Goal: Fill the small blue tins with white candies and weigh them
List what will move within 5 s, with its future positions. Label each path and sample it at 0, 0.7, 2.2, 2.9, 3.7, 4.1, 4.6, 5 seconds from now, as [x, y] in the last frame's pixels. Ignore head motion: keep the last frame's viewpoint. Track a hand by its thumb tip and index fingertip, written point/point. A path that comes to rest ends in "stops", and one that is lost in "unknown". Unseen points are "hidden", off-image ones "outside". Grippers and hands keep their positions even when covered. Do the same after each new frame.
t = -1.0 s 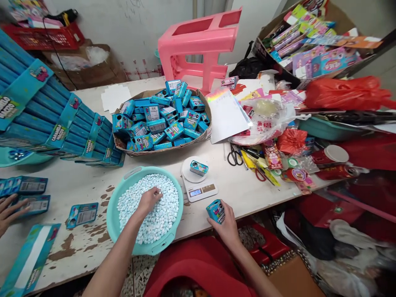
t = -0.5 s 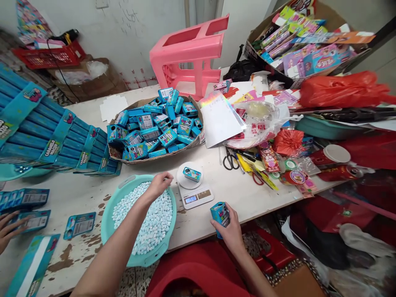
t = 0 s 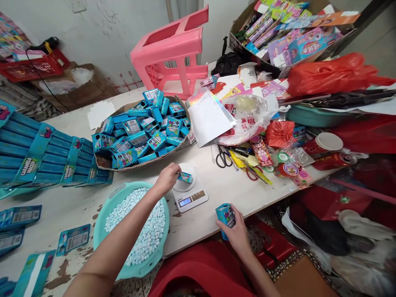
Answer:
small blue candy tin: [225, 218] [223, 219] [170, 221] [137, 233] [134, 231] [131, 232] [129, 231] [132, 226]
left hand: [176, 174]/[181, 173] [165, 177]/[165, 178] [155, 213]/[157, 206] [109, 218]/[113, 217] [100, 216]/[107, 219] [103, 215]/[111, 216] [102, 213]/[110, 216] [128, 209]/[127, 206]
right hand: [220, 219]/[230, 204] [223, 213]/[225, 203] [164, 223]/[170, 211] [135, 237]/[134, 227] [130, 239]/[127, 228] [127, 239]/[125, 227] [126, 235]/[123, 225] [128, 234]/[130, 220]

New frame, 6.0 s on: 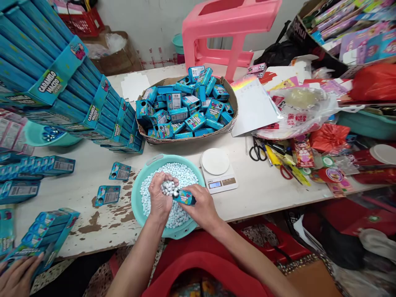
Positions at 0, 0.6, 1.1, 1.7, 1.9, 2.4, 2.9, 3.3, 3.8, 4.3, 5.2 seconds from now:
small blue candy tin: [184, 197] [179, 192] [180, 190] [183, 186] [190, 185] [221, 158] [221, 159] [221, 159] [221, 159] [217, 165] [183, 187]
left hand: [164, 173]/[167, 180] [159, 168]/[163, 175] [166, 166]/[167, 174] [183, 177]/[182, 173] [177, 174]/[177, 176] [213, 180]/[214, 182] [240, 198]/[246, 202] [189, 181]/[190, 180] [178, 176]/[178, 179] [183, 178]/[179, 185] [164, 160]/[168, 174]
right hand: [182, 200]/[182, 190] [177, 198]/[177, 186] [178, 194]/[178, 184] [183, 191]/[184, 180] [189, 191]/[192, 178] [222, 161]/[225, 153] [250, 166]/[250, 162] [248, 176]/[247, 174] [235, 173]/[237, 167] [217, 168]/[222, 159] [183, 190]/[184, 179]

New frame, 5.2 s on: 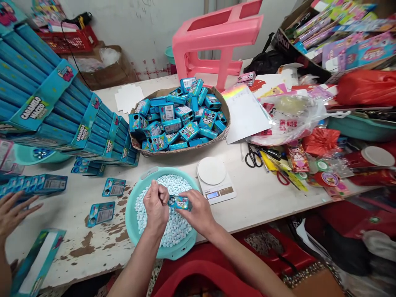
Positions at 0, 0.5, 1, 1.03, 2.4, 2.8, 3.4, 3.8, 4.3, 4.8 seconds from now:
small blue candy tin: [179, 202] [215, 171] stops
small blue candy tin: [159, 142] [158, 142] [175, 179] [181, 190] [179, 212] [179, 212] [179, 207] [178, 205] [177, 203] [175, 204]
left hand: [156, 180]/[161, 193] [157, 142]/[148, 135] [177, 175]/[171, 170] [178, 181]/[174, 177] [153, 196]/[156, 201] [159, 192]/[160, 197] [164, 190]/[165, 194] [164, 186]/[167, 190] [159, 187]/[162, 189] [155, 183]/[159, 185]
right hand: [178, 208]/[179, 196] [217, 172]/[220, 165] [196, 203]/[200, 181] [194, 206]/[195, 185] [175, 223]/[176, 211] [177, 221]/[176, 211] [179, 218]/[179, 207] [177, 214]/[177, 204] stops

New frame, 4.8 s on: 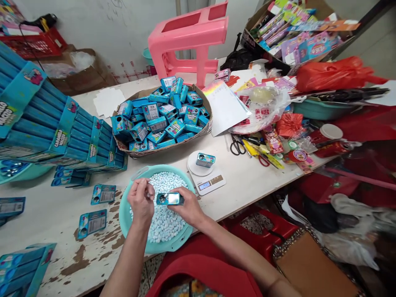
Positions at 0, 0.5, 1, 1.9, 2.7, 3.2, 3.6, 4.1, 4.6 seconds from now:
small blue candy tin: [170, 199] [182, 202] [167, 207] [168, 202] [195, 202] [229, 189] [240, 187] [248, 190] [247, 192]
left hand: [146, 180]/[151, 181] [173, 190]/[169, 193] [143, 189]/[146, 194] [148, 181]/[151, 189] [164, 185]/[164, 188] [205, 156]/[204, 157] [205, 156]/[207, 153] [174, 180]/[171, 180] [171, 190]/[171, 191]
right hand: [170, 207]/[170, 195] [178, 211]/[182, 198] [166, 211]/[166, 201] [167, 208]/[166, 198] [193, 211]/[196, 195] [227, 194]/[230, 184] [238, 191]/[241, 182] [247, 193]/[249, 187] [246, 196]/[247, 189]

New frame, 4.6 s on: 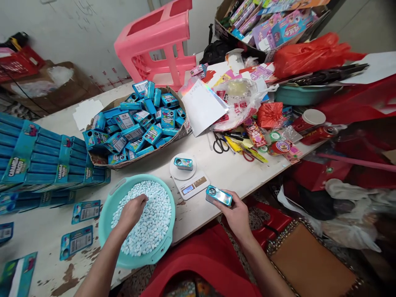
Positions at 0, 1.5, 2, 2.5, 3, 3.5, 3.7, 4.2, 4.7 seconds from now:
small blue candy tin: [183, 164] [164, 200] [157, 206] [165, 192] [177, 162] [179, 162] [179, 162] [180, 164] [87, 194]
small blue candy tin: [219, 196] [208, 204] [208, 204] [208, 204] [208, 204] [208, 204] [208, 204] [208, 204] [203, 204]
left hand: [146, 202]/[148, 202] [135, 194]/[148, 186] [135, 193]/[137, 194] [140, 192]/[146, 196] [141, 155]/[143, 155] [154, 158]/[155, 157] [156, 166]/[157, 166] [181, 167]/[179, 155] [92, 196]/[77, 194]
right hand: [216, 201]/[220, 192] [161, 209]/[161, 194] [156, 214]/[157, 201] [169, 199]/[173, 186] [179, 167]/[182, 161] [204, 166]/[206, 158] [225, 184]/[225, 179] [214, 210]/[218, 198] [201, 212]/[201, 200]

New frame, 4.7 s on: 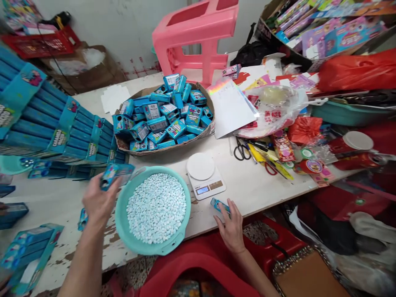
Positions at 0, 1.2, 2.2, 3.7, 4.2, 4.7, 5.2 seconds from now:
small blue candy tin: [116, 175] [109, 204] stops
small blue candy tin: [220, 208] [206, 168] [187, 184] [203, 165] stops
small blue candy tin: [176, 129] [176, 129] [176, 129] [175, 127] [176, 208] [199, 210] [212, 206]
left hand: [121, 177]/[107, 173] [177, 197]/[173, 201] [149, 166]/[154, 178] [175, 124]/[167, 122] [166, 197]/[165, 190] [165, 194]/[163, 192] [167, 176]/[167, 179]
right hand: [218, 216]/[219, 203] [223, 178]/[226, 171] [185, 189]/[186, 179] [221, 169]/[226, 159] [179, 216]/[175, 193] [192, 220]/[196, 205] [207, 211]/[211, 201]

